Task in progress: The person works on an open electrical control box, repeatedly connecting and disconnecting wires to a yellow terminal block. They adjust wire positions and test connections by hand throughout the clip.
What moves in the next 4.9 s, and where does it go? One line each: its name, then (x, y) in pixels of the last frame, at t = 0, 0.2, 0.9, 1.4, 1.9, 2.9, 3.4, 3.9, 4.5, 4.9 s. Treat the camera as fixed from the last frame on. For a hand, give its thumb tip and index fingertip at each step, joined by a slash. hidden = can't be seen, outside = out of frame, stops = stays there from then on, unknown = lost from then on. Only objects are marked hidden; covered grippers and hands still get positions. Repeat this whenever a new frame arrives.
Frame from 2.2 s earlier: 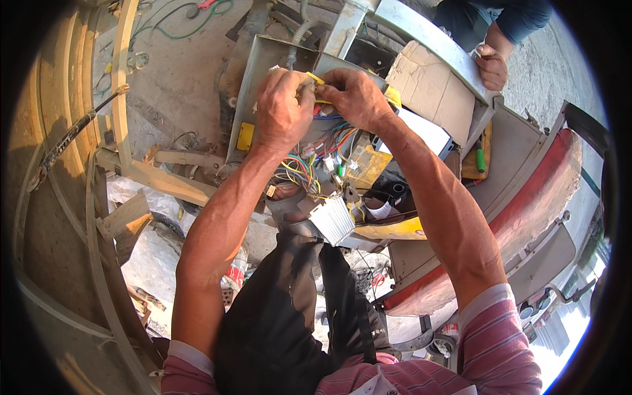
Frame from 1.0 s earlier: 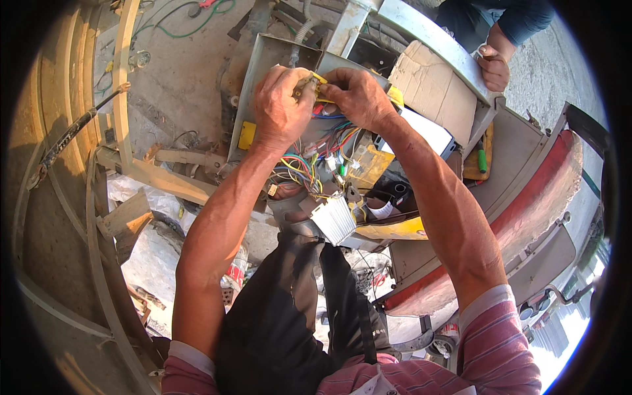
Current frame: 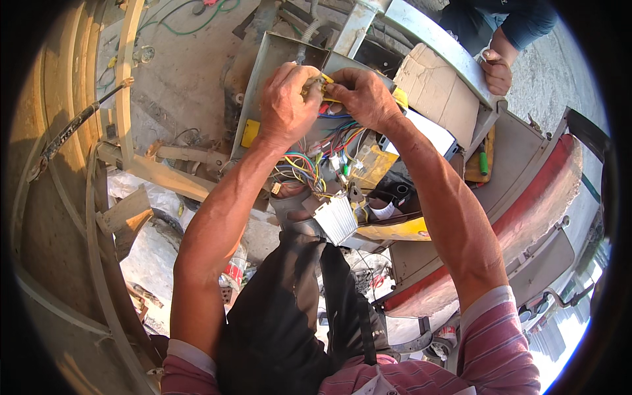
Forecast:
blue, yellow and green wire bunch: (335, 116) (335, 116) (335, 116) (335, 116) (335, 116) (362, 92) (339, 113) (334, 113) (335, 112) (336, 107)
left hand: (317, 84)/(314, 77) (316, 83)/(314, 76) (317, 83)/(318, 76) (305, 84)/(307, 75) (293, 111)/(291, 101) (293, 104)/(293, 89) (302, 110)/(300, 89) (312, 109)/(306, 89) stops
right hand: (330, 88)/(328, 88) (330, 87)/(329, 89) (329, 86)/(329, 88) (329, 86)/(328, 85) (336, 91)/(339, 80) (331, 123)/(330, 111) (332, 117)/(333, 107) (330, 120)/(332, 107) (333, 120)/(334, 109) (331, 112)/(334, 106)

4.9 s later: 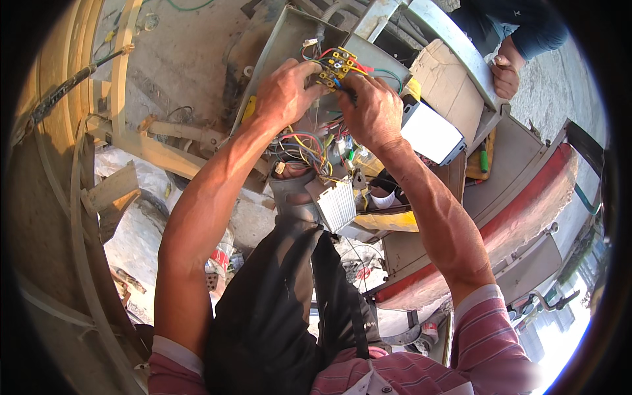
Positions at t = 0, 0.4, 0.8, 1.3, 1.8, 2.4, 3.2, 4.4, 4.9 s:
blue, yellow and green wire bunch: (349, 90) (346, 88) (344, 89) (354, 91) (360, 74) (414, 65) (425, 84) (397, 72) (397, 72)
right hand: (343, 95)/(345, 89) (341, 94)/(341, 84) (341, 96)/(345, 86) (347, 94)/(354, 87) (349, 77)/(362, 55) (389, 58)/(396, 52) (407, 76)/(411, 80) (407, 66)/(420, 36) (342, 96)/(349, 93)

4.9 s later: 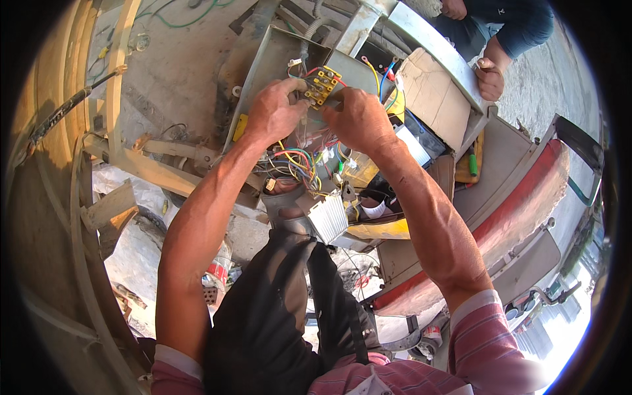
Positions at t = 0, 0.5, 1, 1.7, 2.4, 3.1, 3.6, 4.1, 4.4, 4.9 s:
left hand: (305, 102)/(300, 87) (309, 100)/(307, 89) (310, 102)/(310, 90) (301, 92)/(302, 87) (260, 146)/(264, 142) (267, 145)/(262, 144) (266, 145)/(259, 142) (264, 144)/(255, 142) (268, 125)/(263, 124) (306, 106)/(303, 108)
right hand: (328, 111)/(335, 107) (318, 108)/(320, 112) (318, 105)/(319, 109) (320, 106)/(326, 108) (322, 105)/(325, 109) (318, 108)/(323, 107) stops

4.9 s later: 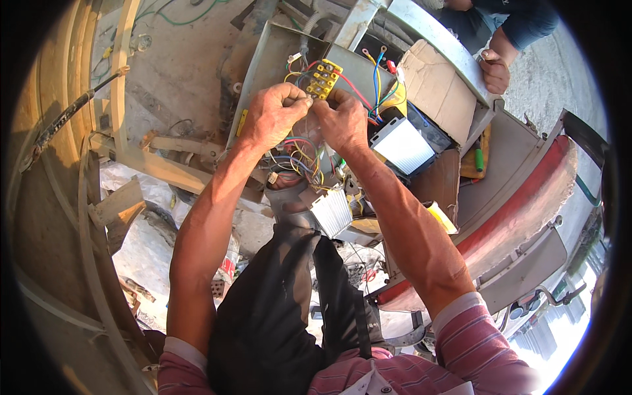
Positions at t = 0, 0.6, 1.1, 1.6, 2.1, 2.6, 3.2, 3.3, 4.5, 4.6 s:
left hand: (307, 100)/(305, 103) (308, 97)/(307, 99) (310, 97)/(307, 100) (306, 98)/(302, 102) (280, 90)/(282, 79) (304, 101)/(309, 93) stops

